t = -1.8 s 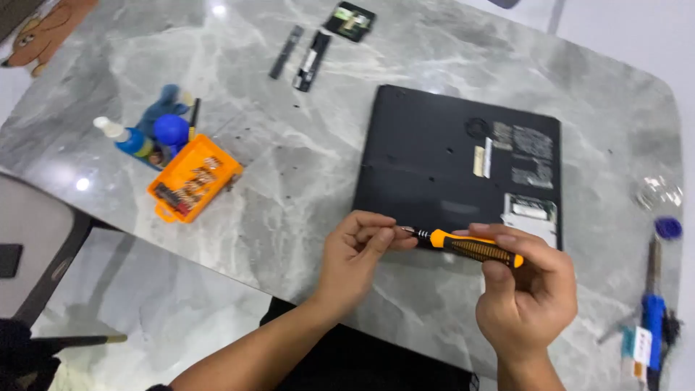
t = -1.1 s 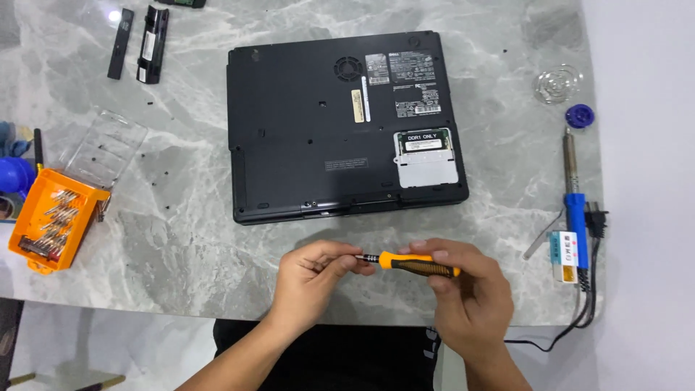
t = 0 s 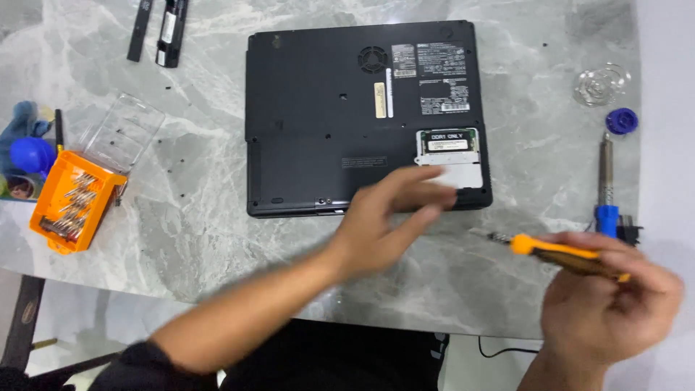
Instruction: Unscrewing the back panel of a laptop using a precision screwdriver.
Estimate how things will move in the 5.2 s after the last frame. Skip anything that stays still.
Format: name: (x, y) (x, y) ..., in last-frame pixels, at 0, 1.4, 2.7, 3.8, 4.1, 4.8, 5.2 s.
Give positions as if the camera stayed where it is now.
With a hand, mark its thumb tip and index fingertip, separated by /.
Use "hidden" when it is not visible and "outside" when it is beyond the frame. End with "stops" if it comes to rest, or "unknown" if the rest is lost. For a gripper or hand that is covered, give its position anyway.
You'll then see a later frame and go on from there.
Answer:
orange and black precision screwdriver: (554, 252) (494, 268) (464, 273) (457, 279) (469, 266) (465, 274) (459, 273)
left hand: (434, 211)/(442, 173) (414, 272)/(427, 266) (404, 272)/(428, 267) (397, 269)/(428, 270) (415, 278)/(425, 266) (453, 281)/(458, 280) (452, 283)/(450, 276)
right hand: (607, 261)/(615, 266) (510, 277)/(523, 257) (460, 291)/(472, 263) (485, 302)/(472, 285) (495, 299)/(503, 259) (476, 279)/(480, 275) (470, 286)/(462, 267)

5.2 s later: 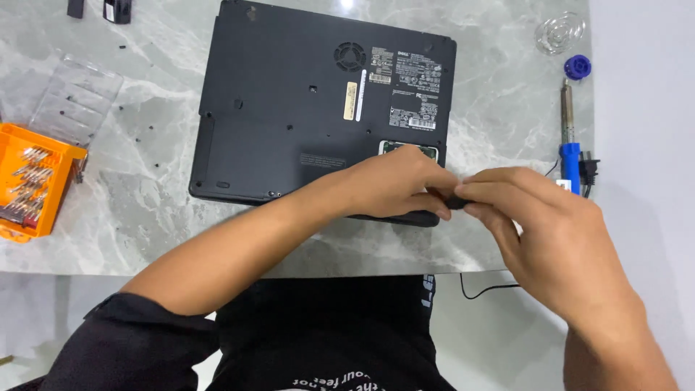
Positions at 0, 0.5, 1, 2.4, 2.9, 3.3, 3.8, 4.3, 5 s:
orange and black precision screwdriver: (456, 202) (458, 208) (474, 200) (453, 207) (463, 208) (475, 210) (471, 205) (469, 207) (462, 202)
left hand: (449, 215)/(446, 209) (451, 222)/(446, 216) (453, 215)/(448, 211) (435, 216)/(444, 220) (451, 211)/(477, 209) (459, 219)/(453, 216) (444, 239)/(460, 210) (452, 222)/(461, 213) (443, 211)/(449, 211)
right hand: (469, 209)/(462, 191) (472, 219)/(457, 195) (468, 217)/(469, 175) (447, 213)/(470, 219) (481, 219)/(475, 197) (452, 206)/(496, 222) (458, 204)/(485, 205) (470, 215)/(473, 201) (470, 214)/(480, 203)

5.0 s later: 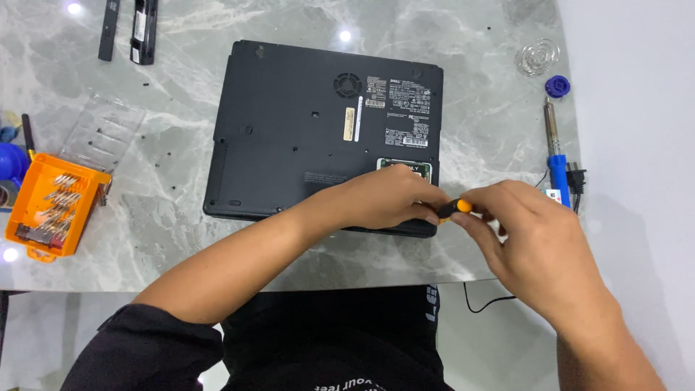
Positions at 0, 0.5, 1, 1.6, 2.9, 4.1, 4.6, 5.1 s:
orange and black precision screwdriver: (453, 209) (455, 212) (456, 212) (486, 197) (488, 126) (424, 198) (435, 171) (462, 51)
black Dell laptop: (327, 136) (327, 136) (327, 136) (327, 136) (363, 152) (332, 110) (299, 90) (360, 117)
left hand: (437, 218)/(443, 218) (444, 223)/(451, 214) (415, 241)/(425, 209) (413, 234)/(416, 215) (377, 293)/(329, 214) (247, 185)/(226, 138) (233, 176)/(180, 145) (359, 247)/(271, 181)
right hand: (460, 218)/(468, 207) (422, 212)/(488, 230) (440, 220)/(458, 202) (475, 194)/(489, 184) (464, 125)/(488, 142) (407, 195)/(421, 165) (414, 167)/(421, 147) (460, 56)/(463, 62)

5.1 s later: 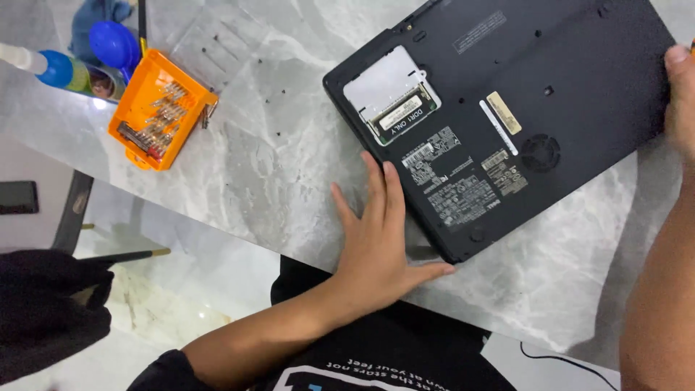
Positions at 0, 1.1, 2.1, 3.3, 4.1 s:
orange and black precision screwdriver: (692, 50) (606, 252) (630, 244) outside outside
left hand: (455, 269)/(389, 163) (342, 181)/(329, 136) (332, 185)/(339, 152) (326, 165)/(328, 142) (320, 160)/(319, 136)
right hand: (684, 58)/(680, 65) (575, 240)/(608, 222) (647, 253)/(632, 228) outside outside

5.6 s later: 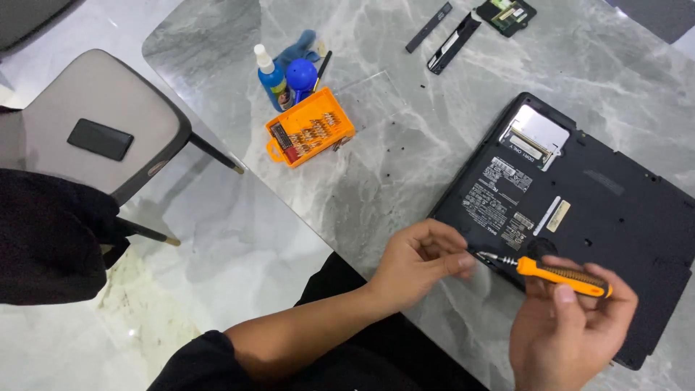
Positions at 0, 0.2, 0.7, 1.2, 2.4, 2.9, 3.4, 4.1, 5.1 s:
orange and black precision screwdriver: (548, 273) (536, 294) (538, 332) (520, 315) (477, 211) (462, 214) (469, 215) (469, 212) (483, 215)
left hand: (471, 262)/(465, 250) (471, 274)/(464, 263) (478, 292)/(475, 288) (469, 279)/(462, 274) (438, 228)/(446, 218) (440, 224)/(448, 217) (448, 225)/(455, 201) (457, 226)/(475, 209) (470, 236)/(477, 213)
right hand: (562, 287)/(593, 272) (546, 304)/(581, 296) (546, 341)/(585, 337) (524, 324)/(559, 322) (476, 213)/(483, 184) (469, 218)/(465, 200) (473, 211)/(488, 205) (474, 215)/(478, 208) (457, 218)/(500, 222)

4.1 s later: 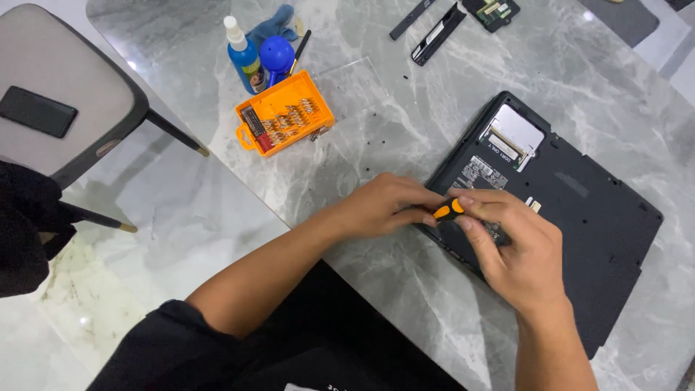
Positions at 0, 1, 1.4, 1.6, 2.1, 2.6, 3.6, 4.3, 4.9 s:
orange and black precision screwdriver: (448, 210) (462, 213) (462, 208) (459, 207) (459, 212) (458, 214) (457, 209) (504, 186) (482, 176)
left hand: (435, 223)/(454, 206) (448, 234)/(455, 210) (441, 224)/(457, 214) (450, 231)/(456, 207) (449, 238)/(467, 202) (447, 221)/(467, 206) (445, 216)/(451, 207) (428, 194)/(445, 171) (427, 186)/(434, 178)
right hand: (455, 214)/(459, 207) (436, 216)/(478, 221) (452, 211)/(469, 219) (435, 205)/(483, 217) (451, 205)/(470, 208) (447, 212)/(476, 218) (460, 220)/(451, 192) (510, 194)/(516, 174) (486, 184)/(489, 164)

